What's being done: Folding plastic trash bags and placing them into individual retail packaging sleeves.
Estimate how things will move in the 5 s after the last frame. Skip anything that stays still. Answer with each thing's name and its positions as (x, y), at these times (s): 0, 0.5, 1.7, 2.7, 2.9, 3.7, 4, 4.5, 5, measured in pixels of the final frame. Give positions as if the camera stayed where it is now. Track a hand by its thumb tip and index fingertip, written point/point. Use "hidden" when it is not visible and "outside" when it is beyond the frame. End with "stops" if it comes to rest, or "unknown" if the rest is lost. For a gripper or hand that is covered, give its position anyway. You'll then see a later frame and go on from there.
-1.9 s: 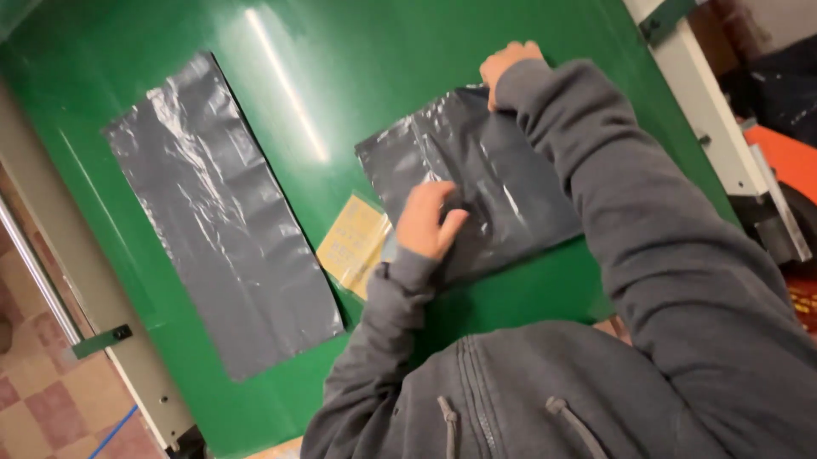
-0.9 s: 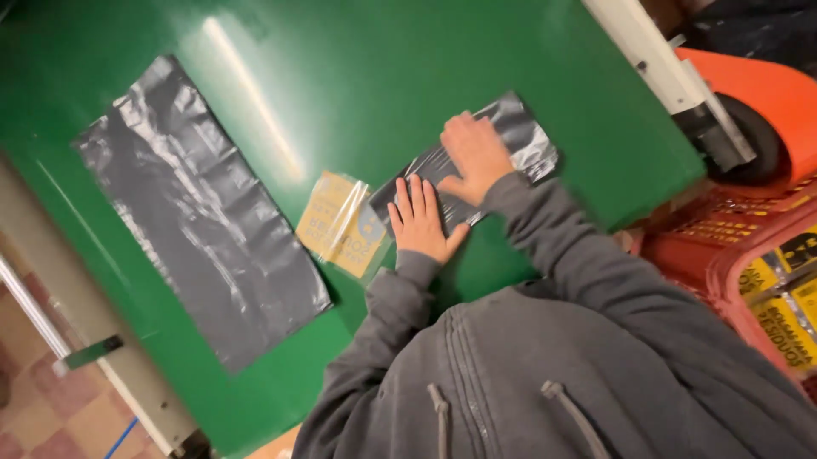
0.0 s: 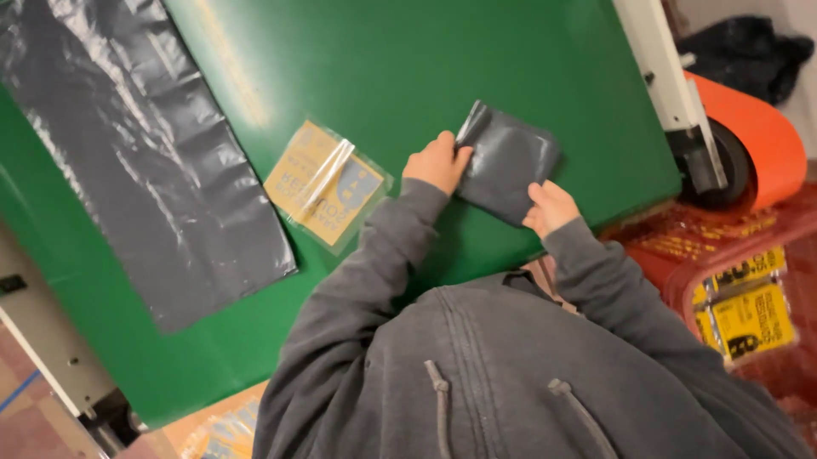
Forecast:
black plastic trash bag: (507, 163) (494, 184) (534, 192) (468, 217) (445, 234) (427, 257) (423, 265) (418, 225) (411, 176)
yellow printed packaging sleeve: (327, 185) (325, 164) (389, 191) (382, 178) (379, 174) (375, 188) (399, 192) (431, 246) (405, 158)
left hand: (473, 150)/(451, 153) (417, 148)/(400, 137) (362, 181)/(362, 173) (435, 198)/(418, 183) (427, 193)/(423, 186) (428, 222)/(424, 221) (381, 246)/(369, 259) (401, 306)/(395, 303) (340, 201)/(337, 206)
right hand: (535, 185)/(537, 183) (521, 173)/(527, 161) (566, 192)/(563, 168) (489, 209)/(490, 196) (463, 230)/(460, 201) (434, 209)/(447, 208) (444, 227)/(459, 229) (474, 285)/(483, 283) (477, 130)/(491, 142)

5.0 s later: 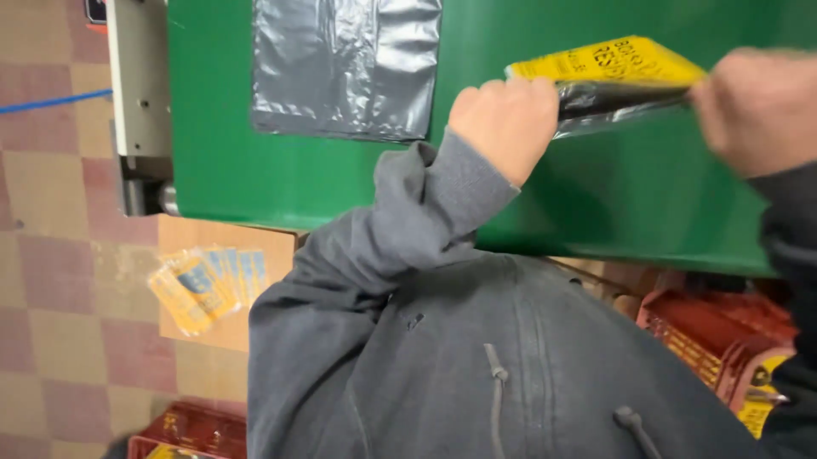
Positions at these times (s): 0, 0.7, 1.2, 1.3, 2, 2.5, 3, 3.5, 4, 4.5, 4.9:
yellow printed packaging sleeve: (610, 77) outside stops
black plastic trash bag: (345, 57) (345, 57) outside outside outside outside outside outside outside (416, 2) (415, 37)
left hand: (527, 102)/(523, 106) (412, 136)/(392, 64) (385, 109)/(376, 99) (358, 145)/(354, 132) outside outside outside (372, 62)/(364, 49) outside/(415, 17) outside (340, 97)/(339, 93)
right hand: (714, 74)/(729, 96) (496, 72)/(505, 44) (433, 77)/(410, 40) (433, 101)/(420, 88) outside outside (421, 4)/outside (402, 40)/outside (486, 60)/(483, 55) (498, 50)/(510, 33) outside

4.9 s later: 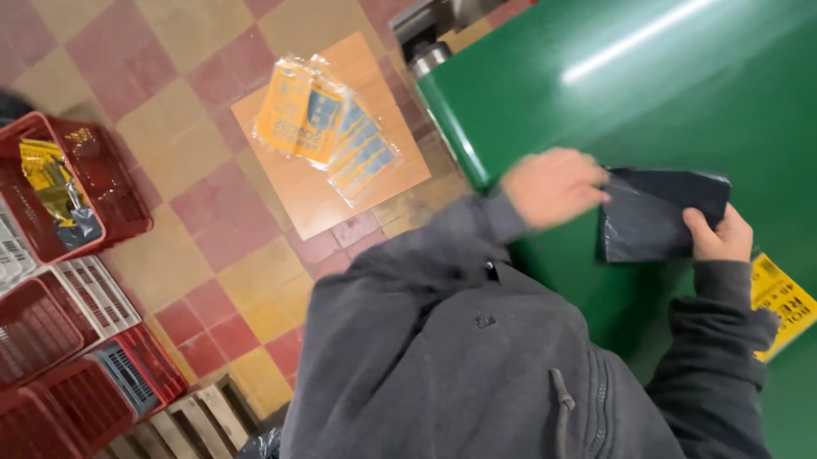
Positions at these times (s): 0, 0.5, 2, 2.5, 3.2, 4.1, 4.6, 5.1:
black plastic trash bag: (661, 215) (682, 218) (574, 230) (560, 218) (583, 253) (564, 279) (660, 407) hidden
yellow printed packaging sleeve: (300, 112) (288, 101) (667, 143) (704, 177) (684, 238) (642, 279) outside outside
left hand: (592, 188)/(589, 177) (318, 128)/(312, 127) (613, 190)/(623, 180) (636, 196)/(642, 195) (579, 192)/(569, 186) (534, 256)/(533, 253) (608, 372)/(611, 375) outside
right hand: (690, 217)/(699, 201) (703, 223)/(709, 218) (600, 228)/(623, 212) (596, 213)/(610, 198) (633, 264)/(630, 264) (598, 299)/(599, 302) (705, 429)/(705, 435) outside

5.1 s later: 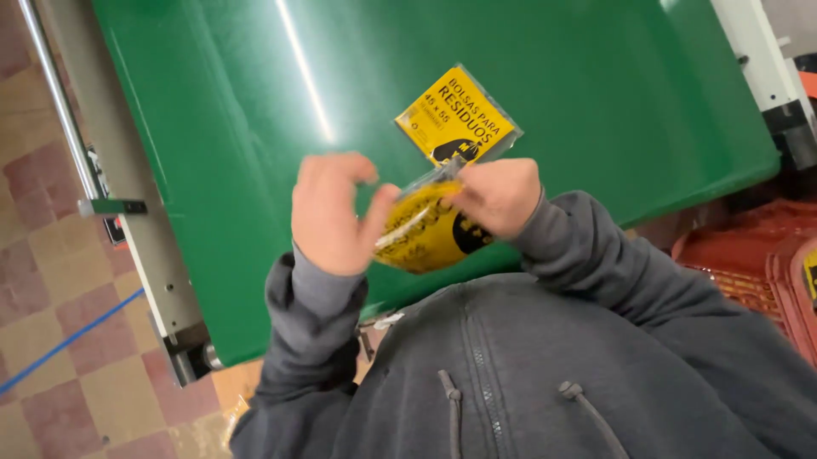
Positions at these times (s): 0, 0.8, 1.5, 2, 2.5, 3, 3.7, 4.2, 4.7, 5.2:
yellow printed packaging sleeve: (457, 121) (461, 162) (551, 177) (668, 136) (701, 209) hidden hidden hidden hidden hidden
yellow printed packaging sleeve: (428, 227) (465, 155) (555, 202) (661, 144) (699, 209) hidden hidden hidden hidden hidden
black plastic trash bag: hidden hidden hidden hidden hidden outside outside outside (366, 35) outside
left hand: (400, 189)/(378, 175) (464, 141)/(453, 118) (510, 222)/(517, 205) (588, 168)/(578, 139) (418, 294)/(412, 311) (389, 291)/(389, 303) (407, 264)/(401, 234) (438, 263)/(436, 206) (447, 245)/(431, 195) (379, 269)/(378, 257)
right hand: (451, 195)/(475, 198) (493, 155)/(499, 156) (645, 194)/(644, 190) (688, 150)/(690, 140) (737, 207)/(739, 209) (462, 250)/(455, 241) (498, 251)/(491, 183) (541, 232)/(536, 156) (538, 171)/(569, 161) (553, 186)/(534, 175)

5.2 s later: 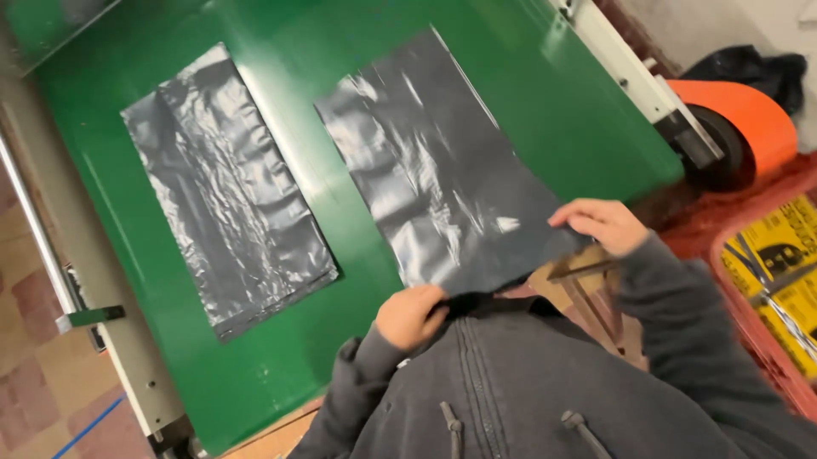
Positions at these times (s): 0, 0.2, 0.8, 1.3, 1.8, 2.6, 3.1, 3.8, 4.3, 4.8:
black plastic trash bag: (440, 172) (425, 167) (418, 158) (416, 142) (431, 166) (482, 199) (476, 188) (475, 224) (481, 175) (481, 175)
black plastic trash bag: (230, 191) (230, 191) (230, 191) (230, 191) (230, 191) (230, 191) (230, 191) (230, 191) (227, 186) (262, 250)
left hand: (442, 307)/(438, 296) (370, 219)/(363, 217) (337, 149)/(321, 143) (327, 207)/(378, 183) (362, 235)/(339, 213) (455, 281)/(448, 277) (438, 196)/(425, 204) (441, 213)/(437, 207) (329, 275)/(292, 240) (281, 368)/(280, 362)
right hand: (571, 217)/(553, 210) (513, 156)/(503, 145) (422, 113)/(420, 82) (476, 145)/(468, 147) (485, 184)/(481, 162) (459, 286)/(447, 241) (495, 196)/(495, 201) (434, 224)/(432, 182) (337, 212)/(323, 200) (390, 308)/(379, 309)

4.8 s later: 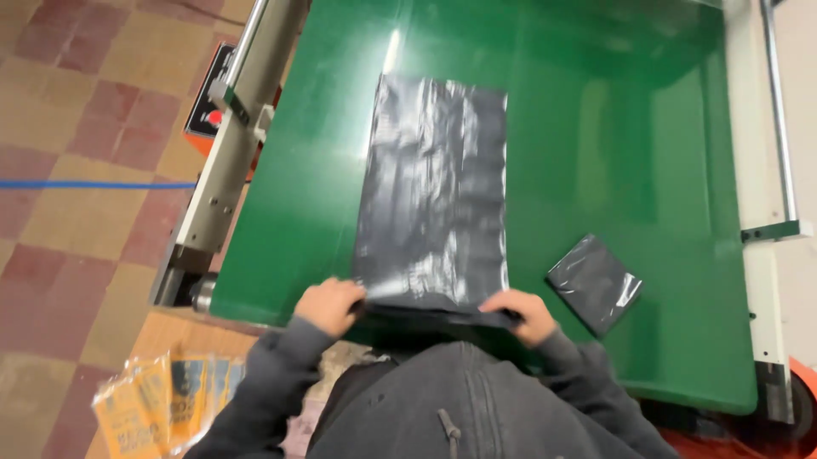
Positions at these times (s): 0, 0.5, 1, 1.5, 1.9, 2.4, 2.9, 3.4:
black plastic trash bag: (437, 198) (450, 169) (464, 174) (461, 195) (469, 202) (450, 199) (462, 223) (458, 251)
left hand: (365, 302)/(366, 296) (390, 113)/(380, 112) (415, 132)/(437, 152) (387, 181)/(376, 166) (463, 209)/(460, 174) (409, 240)/(406, 238) (441, 211)/(428, 219) (452, 224)/(446, 221)
right hand: (490, 312)/(482, 307) (506, 126)/(514, 118) (498, 134)/(503, 129) (517, 231)/(513, 227) (449, 219)/(466, 186) (432, 255)/(439, 206) (492, 243)/(491, 240) (489, 231)/(494, 204)

